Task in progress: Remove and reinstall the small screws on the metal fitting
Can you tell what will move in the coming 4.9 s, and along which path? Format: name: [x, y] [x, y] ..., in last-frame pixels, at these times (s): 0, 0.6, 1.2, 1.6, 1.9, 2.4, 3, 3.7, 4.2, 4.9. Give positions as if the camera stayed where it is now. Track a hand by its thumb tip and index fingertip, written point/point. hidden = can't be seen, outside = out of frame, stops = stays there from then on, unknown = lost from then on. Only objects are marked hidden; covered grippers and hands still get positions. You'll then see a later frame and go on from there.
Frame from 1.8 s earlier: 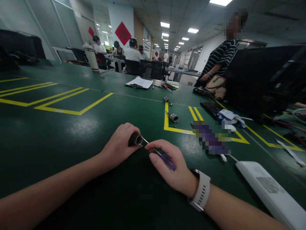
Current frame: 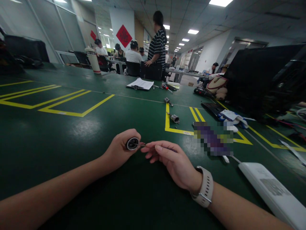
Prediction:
purple-handled screwdriver: [158, 148] [155, 148] [155, 148] [157, 149] [158, 150] [165, 150] [162, 164] [164, 151] [162, 165] [161, 165]
right hand: [155, 149]/[147, 147] [158, 147]/[150, 147] [158, 147]/[149, 149] [160, 145]/[152, 149] [161, 145]/[154, 149] [164, 143]/[157, 151] [152, 161]/[141, 162] [157, 148]/[148, 152] [152, 161]/[142, 162] [153, 160]/[143, 160]

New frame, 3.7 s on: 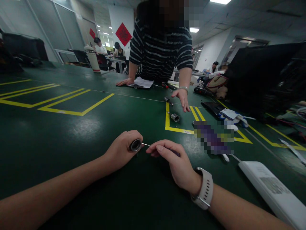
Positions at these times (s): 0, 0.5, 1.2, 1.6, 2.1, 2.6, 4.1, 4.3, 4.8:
purple-handled screwdriver: [164, 149] [162, 163] [162, 164] [158, 149] [162, 165] [159, 149] [158, 148] [164, 151] [158, 149]
right hand: [157, 147]/[148, 151] [152, 160]/[142, 161] [153, 159]/[143, 159] [160, 146]/[151, 151] [152, 161]/[143, 165] [161, 145]/[153, 151] [161, 144]/[154, 150] [158, 147]/[149, 154] [160, 144]/[153, 150]

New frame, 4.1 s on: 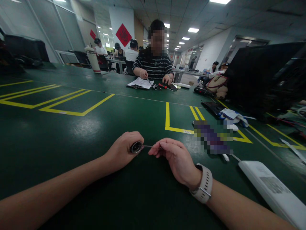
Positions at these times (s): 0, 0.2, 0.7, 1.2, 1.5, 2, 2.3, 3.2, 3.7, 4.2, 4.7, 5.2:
cylindrical metal fitting: [136, 148] [136, 146] [137, 148] [135, 146] [136, 147] [135, 145] [134, 143] [134, 142] [134, 142] [134, 142] [135, 143] [136, 145]
purple-handled screwdriver: [158, 148] [164, 151] [158, 148] [163, 153] [157, 149] [158, 148] [158, 148] [163, 150] [161, 155] stops
right hand: [161, 144]/[154, 149] [158, 147]/[149, 154] [160, 144]/[153, 150] [155, 149]/[147, 155] [159, 145]/[152, 151] [161, 144]/[155, 149] [161, 144]/[154, 150] [159, 146]/[153, 153] [153, 152]/[144, 154] [151, 153]/[142, 156] [150, 154]/[141, 151] [151, 153]/[142, 152]

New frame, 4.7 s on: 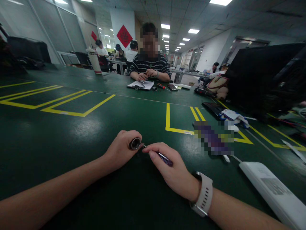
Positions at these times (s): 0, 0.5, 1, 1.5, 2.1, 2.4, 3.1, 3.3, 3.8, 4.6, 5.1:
purple-handled screwdriver: [161, 157] [161, 155] [158, 149] [159, 149] [159, 149] [157, 147] [159, 149] [161, 147] [164, 146] [169, 146] [169, 147]
left hand: [142, 145]/[138, 147] [141, 146]/[138, 148] [141, 144]/[138, 148] [139, 144]/[139, 148] [138, 145]/[139, 148] [140, 145]/[139, 149] [137, 146]/[140, 149] [139, 144]/[139, 148] [138, 142]/[138, 145] [146, 147]/[144, 146] [145, 143]/[137, 139]
right hand: [151, 154]/[142, 152] [151, 154]/[142, 153] [158, 145]/[150, 150] [157, 147]/[149, 152] [158, 145]/[151, 150] [160, 144]/[152, 149] [159, 143]/[153, 148] [161, 141]/[154, 146] [165, 141]/[160, 147] [166, 142]/[162, 148] [164, 141]/[161, 150]

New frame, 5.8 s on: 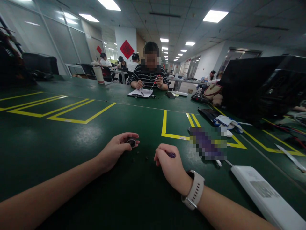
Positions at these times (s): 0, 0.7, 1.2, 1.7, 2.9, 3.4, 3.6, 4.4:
purple-handled screwdriver: [164, 154] [162, 156] [156, 156] [159, 165] [149, 166] [160, 158] [159, 158] [158, 163]
small screw: [146, 158] hidden hidden hidden hidden hidden hidden [138, 165]
left hand: [132, 148]/[138, 136] [135, 145]/[138, 135] stops
right hand: [157, 150]/[156, 162] [154, 148]/[150, 160] [149, 151]/[145, 161] [147, 157]/[150, 172] [139, 164]/[135, 164] [151, 150]/[147, 165] [150, 149]/[146, 165] [147, 155]/[149, 175]

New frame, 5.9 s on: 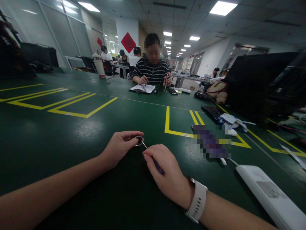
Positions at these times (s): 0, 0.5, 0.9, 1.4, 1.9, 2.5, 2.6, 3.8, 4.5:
purple-handled screwdriver: [155, 162] [154, 164] [153, 164] [154, 162] [150, 166] [160, 158] [166, 154] [166, 150] [171, 150]
right hand: [148, 158]/[140, 160] [145, 159]/[139, 158] [146, 160]/[138, 158] [146, 159]/[139, 158] [144, 162]/[138, 160] [152, 153]/[145, 157] [158, 148]/[151, 156] [161, 141]/[156, 152] [164, 140]/[161, 154]

